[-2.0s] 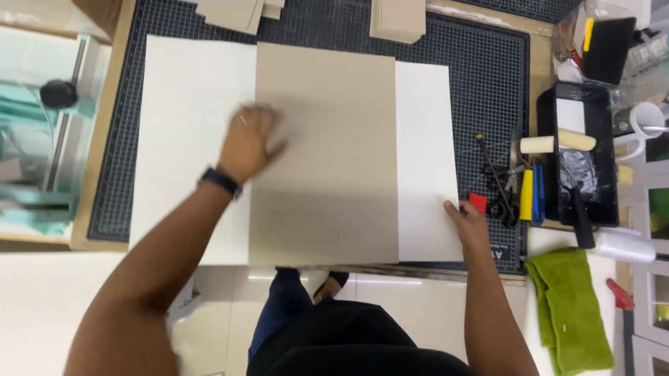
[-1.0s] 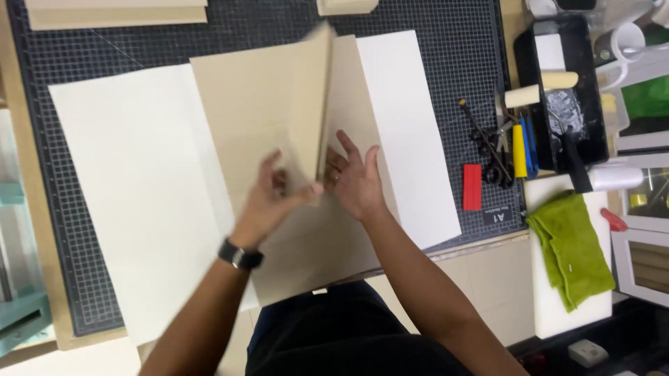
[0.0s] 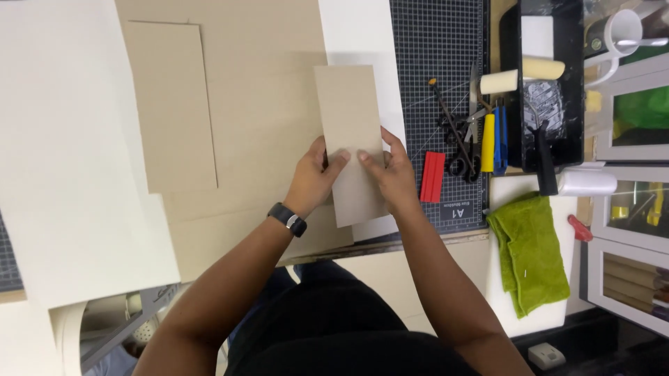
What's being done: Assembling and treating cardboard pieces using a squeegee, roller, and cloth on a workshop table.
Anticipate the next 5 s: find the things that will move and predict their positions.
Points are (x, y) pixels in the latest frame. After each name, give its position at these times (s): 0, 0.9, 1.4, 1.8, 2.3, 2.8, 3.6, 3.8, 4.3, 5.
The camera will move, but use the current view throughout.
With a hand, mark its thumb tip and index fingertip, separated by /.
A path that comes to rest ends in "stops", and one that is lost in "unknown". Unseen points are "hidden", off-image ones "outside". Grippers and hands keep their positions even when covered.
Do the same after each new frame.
small cardboard rectangle: (174, 107) (174, 107) (174, 107) (174, 107) (174, 107) (174, 107) (174, 107) (169, 109) (170, 111) (224, 139)
small cardboard rectangle: (350, 144) (362, 115) (365, 120) (364, 119) (363, 116) (364, 118) (362, 113) (366, 108) (276, 141) (291, 130)
left hand: (347, 151)/(341, 138) (335, 95)/(331, 70) (337, 96)/(332, 70) (338, 97)/(332, 69) (337, 97)/(331, 69) (346, 107)/(331, 69) (304, 108)/(293, 78) (195, 132)/(131, 102) (215, 151)/(172, 118) (253, 123)/(213, 51)
right hand: (360, 152)/(379, 128) (370, 125)/(393, 99) (369, 125)/(392, 99) (368, 125)/(392, 98) (369, 124)/(392, 98) (365, 125)/(392, 97) (371, 124)/(392, 97) (369, 120)/(375, 100) (297, 159)/(311, 128) (315, 147)/(318, 123)

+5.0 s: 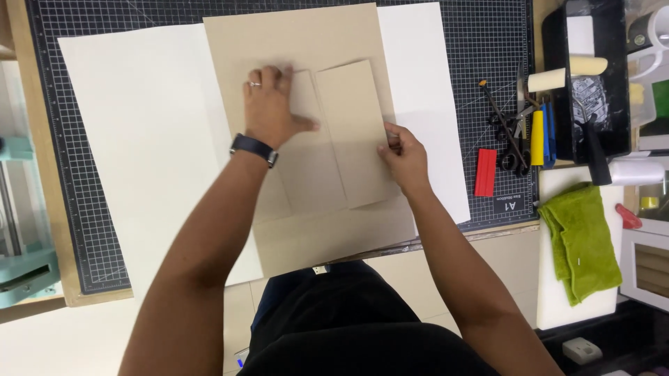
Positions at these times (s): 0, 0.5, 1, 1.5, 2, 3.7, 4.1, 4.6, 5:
small cardboard rectangle: (301, 144) (312, 154) (314, 162) stops
left hand: (320, 129)/(287, 65) (305, 83)/(305, 75) (262, 20)/outside (312, 99)/(300, 91) (265, 7)/(273, 11) (293, 35)/(315, 28) (293, 76)/(291, 86) (311, 106)/(304, 107) (375, 257)/(386, 248)
right hand: (382, 148)/(383, 125) (368, 153)/(388, 126) (332, 189)/(344, 159) (330, 194)/(344, 158) (333, 186)/(346, 158) (330, 199)/(347, 162) (328, 200)/(344, 163) (325, 202)/(341, 163) (365, 165)/(376, 141)

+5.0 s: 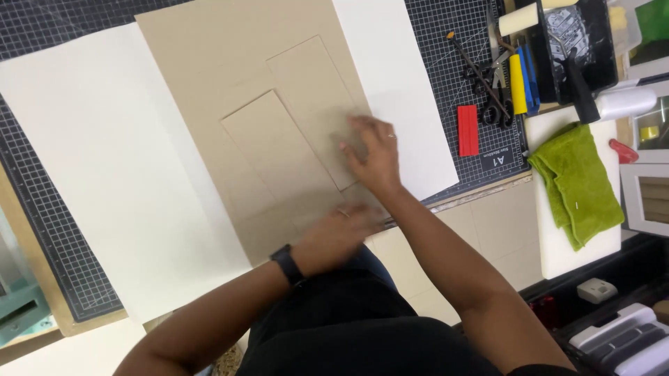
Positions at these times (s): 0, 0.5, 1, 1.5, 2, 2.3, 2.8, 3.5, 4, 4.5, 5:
small cardboard rectangle: (283, 157) (274, 150) (274, 137) stops
paint roller with black handle: (570, 54) (570, 54) (570, 54) (570, 54) (570, 54) (583, 51) (580, 37) (623, 24) (629, 27) (633, 50) (630, 23)
left hand: (365, 241)/(375, 229) (315, 215)/(310, 155) (316, 158)/(290, 92) (317, 153)/(285, 79) (318, 147)/(285, 81) (315, 145)/(290, 87) (514, 152)/(531, 121) (548, 99)/(552, 102) (543, 110)/(559, 100) (543, 110)/(557, 102) (532, 115)/(552, 101)
right hand: (340, 148)/(347, 121) (331, 154)/(355, 114) (333, 152)/(353, 118) (330, 151)/(348, 121) (356, 145)/(376, 107) (560, 91)/(593, 69) (587, 71)/(594, 50) (638, 59)/(641, 38) (659, 54)/(653, 37) (666, 66)/(652, 58) (664, 52)/(655, 34)

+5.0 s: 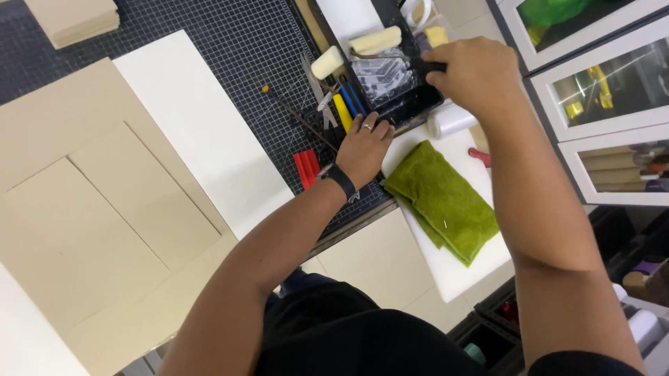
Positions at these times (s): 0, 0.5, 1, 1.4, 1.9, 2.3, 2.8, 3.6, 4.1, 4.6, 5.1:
paint roller with black handle: (401, 59) (409, 82) (278, 149) (67, 267) (34, 228) (34, 236) (23, 231) outside (25, 288) (48, 330) (76, 343)
left hand: (377, 148)/(390, 132) (381, 147)/(393, 132) (218, 257)/(216, 227) (205, 299)/(182, 264) (210, 300)/(185, 259) (209, 300)/(184, 259) (207, 300)/(185, 260) (205, 297)/(193, 261) (210, 295)/(197, 261) (202, 320)/(186, 282) (199, 336)/(185, 311)
right hand: (435, 81)/(428, 65) (439, 103)/(435, 86) (324, 201)/(321, 165) (132, 300)/(130, 274) (96, 268)/(92, 240) (96, 270)/(90, 242) (87, 265)/(79, 236) (63, 287)/(53, 254) (70, 315)/(70, 279) (93, 362)/(100, 322) outside/(129, 343)

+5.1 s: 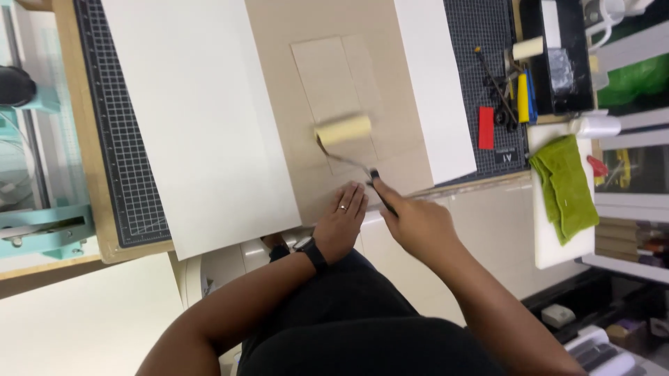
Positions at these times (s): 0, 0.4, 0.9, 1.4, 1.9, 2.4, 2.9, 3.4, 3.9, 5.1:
paint roller with black handle: (362, 165) (368, 186) (359, 156) (373, 200) (328, 77) (377, 207) (401, 162) (400, 160) (409, 182) (340, 93)
left hand: (357, 223)/(367, 194) (356, 239)/(366, 206) (356, 240)/(367, 209) (356, 242)/(365, 214) (355, 239)/(362, 215) (355, 243)/(362, 218) (356, 241)/(361, 216) stops
right hand: (384, 213)/(377, 187) (398, 237)/(389, 211) (381, 200)/(373, 174) (400, 245)/(390, 215) (346, 125)/(338, 98) (406, 253)/(395, 224) (423, 202)/(414, 178) (420, 207)/(411, 180) (434, 224)/(423, 197) (360, 138)/(350, 112)

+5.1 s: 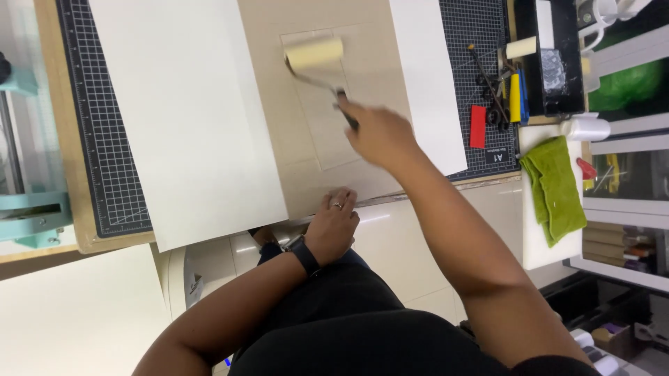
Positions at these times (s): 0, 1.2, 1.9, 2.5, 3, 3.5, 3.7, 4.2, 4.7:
paint roller with black handle: (330, 88) (399, 195) (387, 78) (394, 100) (403, 121) (423, 172) (423, 171) (395, 91) (400, 163)
left hand: (348, 236)/(351, 215) (345, 228)/(347, 208) (345, 171)/(338, 136) stops
right hand: (350, 133)/(340, 107) (432, 248)/(422, 215) (402, 128)/(395, 98) (414, 149)/(405, 119) (424, 171)/(414, 141) (445, 216)/(434, 188) (448, 215)/(436, 187) (411, 143)/(402, 113) (426, 208)/(414, 180)

